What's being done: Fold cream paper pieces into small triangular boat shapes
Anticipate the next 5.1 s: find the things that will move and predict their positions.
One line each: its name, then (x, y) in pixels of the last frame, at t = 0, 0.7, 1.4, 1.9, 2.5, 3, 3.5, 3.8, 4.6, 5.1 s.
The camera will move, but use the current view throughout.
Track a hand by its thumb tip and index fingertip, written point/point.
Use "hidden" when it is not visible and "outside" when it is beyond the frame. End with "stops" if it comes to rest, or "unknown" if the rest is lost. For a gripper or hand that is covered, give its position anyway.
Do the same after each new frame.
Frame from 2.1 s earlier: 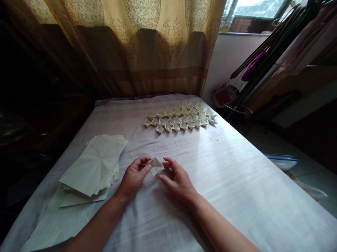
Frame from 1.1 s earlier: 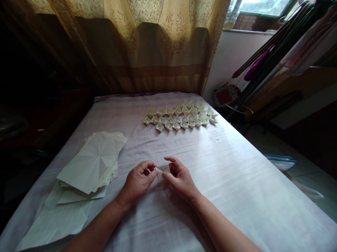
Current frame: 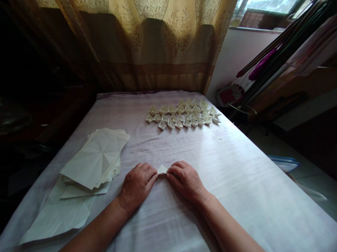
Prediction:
left hand: (156, 174)/(156, 178) (157, 170)/(154, 175) (157, 170)/(154, 174) (157, 170)/(154, 173) (155, 172)/(153, 173) (156, 171)/(153, 172) (156, 171)/(153, 172) (156, 171)/(153, 172) (156, 171)/(155, 169) (156, 172)/(156, 168)
right hand: (168, 173)/(167, 175) (169, 170)/(169, 173) (171, 170)/(167, 171) (164, 171)/(167, 172) (164, 172)/(166, 171) (162, 168)/(167, 171) (165, 165)/(166, 165) (168, 165)/(167, 166) (164, 171)/(166, 166) (170, 170)/(166, 167)

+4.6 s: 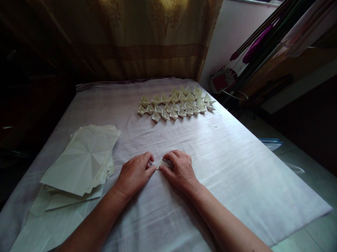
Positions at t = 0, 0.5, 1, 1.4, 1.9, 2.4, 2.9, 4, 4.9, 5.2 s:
left hand: (153, 166)/(152, 164) (153, 167)/(153, 164) (156, 169)/(159, 167) (160, 167)/(159, 164) (160, 171)/(159, 170) (159, 172)/(160, 173) (158, 171)/(160, 174) (156, 170)/(158, 172) (154, 167)/(153, 158) (152, 166)/(153, 160)
right hand: (161, 166)/(164, 161) (168, 164)/(164, 161) (168, 168)/(163, 165) (165, 167)/(163, 164) (165, 168)/(163, 171) (164, 171)/(163, 174) (164, 170)/(163, 174) (165, 168)/(165, 171) (171, 164)/(167, 165) (168, 167)/(164, 165)

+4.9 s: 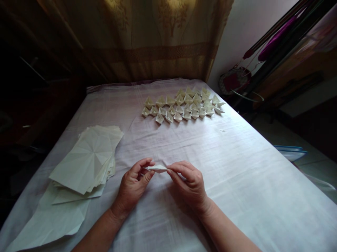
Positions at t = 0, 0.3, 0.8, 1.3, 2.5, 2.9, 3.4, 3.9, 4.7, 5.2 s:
small folded cream paper boat: (157, 168) (157, 168) (156, 168) (157, 169) (159, 170) (161, 170) (165, 170) (165, 172) stops
left hand: (153, 170)/(153, 161) (151, 169)/(153, 162) (152, 170)/(154, 163) (155, 173)/(159, 166) (156, 175)/(161, 168) (157, 175)/(163, 166) (160, 176)/(164, 171) (160, 175)/(163, 170) (160, 181)/(167, 174) (161, 182)/(166, 175)
right hand: (170, 169)/(166, 169) (167, 172)/(163, 169) (164, 174)/(161, 167) (163, 175)/(158, 166) (167, 173)/(158, 164) (169, 172)/(161, 169) (172, 171)/(165, 170) (171, 172)/(164, 170) (173, 174)/(163, 172) (168, 174)/(164, 175)

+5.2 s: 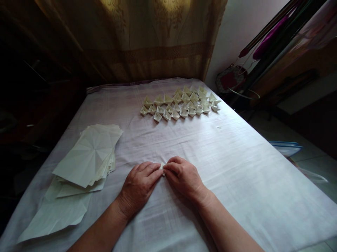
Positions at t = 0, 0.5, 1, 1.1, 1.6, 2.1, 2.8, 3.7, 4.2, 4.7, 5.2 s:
left hand: (158, 176)/(164, 170) (153, 179)/(163, 172) (152, 181)/(165, 175) (152, 180)/(165, 176) (149, 182)/(163, 176) (152, 180)/(163, 174) (153, 182)/(165, 175) (156, 180)/(165, 178) (160, 171)/(158, 165) (158, 166)/(159, 163) (155, 165)/(156, 168)
right hand: (165, 169)/(162, 170) (166, 167)/(161, 166) (166, 167)/(161, 165) (166, 168)/(161, 165) (167, 167)/(165, 169) (165, 170)/(165, 171) (164, 168)/(164, 165) (168, 166)/(168, 165) (167, 168)/(166, 165) (162, 167)/(164, 169) (159, 165)/(159, 170)

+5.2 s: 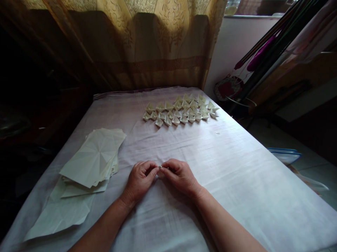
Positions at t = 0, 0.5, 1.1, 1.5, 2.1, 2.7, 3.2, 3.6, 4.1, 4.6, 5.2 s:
left hand: (156, 168)/(158, 171) (155, 165)/(155, 169) (150, 161)/(148, 163) (153, 168)/(157, 165) (158, 169)/(157, 171) (155, 165)/(154, 167) (154, 164)/(153, 166) (153, 165)/(153, 166) (153, 166)/(152, 166) (150, 167)/(151, 167) (148, 164)/(146, 167)
right hand: (161, 168)/(161, 172) (163, 165)/(162, 170) (169, 160)/(168, 164) (167, 163)/(165, 165) (162, 170)/(160, 167) (162, 165)/(162, 167) (163, 165)/(161, 167) (159, 166)/(161, 167) (163, 168)/(162, 167) (165, 168)/(163, 167) (166, 167)/(164, 168)

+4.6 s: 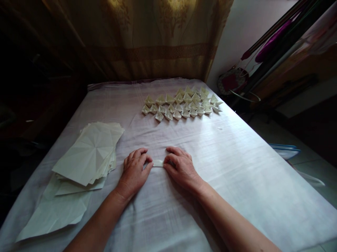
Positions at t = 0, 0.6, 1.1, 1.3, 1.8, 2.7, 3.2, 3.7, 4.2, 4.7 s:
small folded cream paper boat: (158, 163) (158, 164) (160, 163) (160, 163) (161, 164) (162, 165) (162, 165) (163, 164) (192, 126) (194, 118)
left hand: (150, 163)/(150, 163) (148, 161)/(146, 164) (153, 164)/(154, 161) (153, 165)/(155, 163) (160, 169)/(163, 167) (159, 171)/(161, 173) (157, 171)/(160, 171) (156, 170)/(161, 167) (146, 159)/(149, 150) (148, 159)/(151, 153)
right hand: (165, 165)/(163, 164) (166, 163)/(164, 164) (166, 165)/(165, 158) (166, 164)/(164, 161) (167, 163)/(165, 166) (168, 162)/(165, 165) (167, 160)/(164, 162) (169, 170)/(169, 172) (193, 131)/(194, 134) (197, 123)/(197, 125)

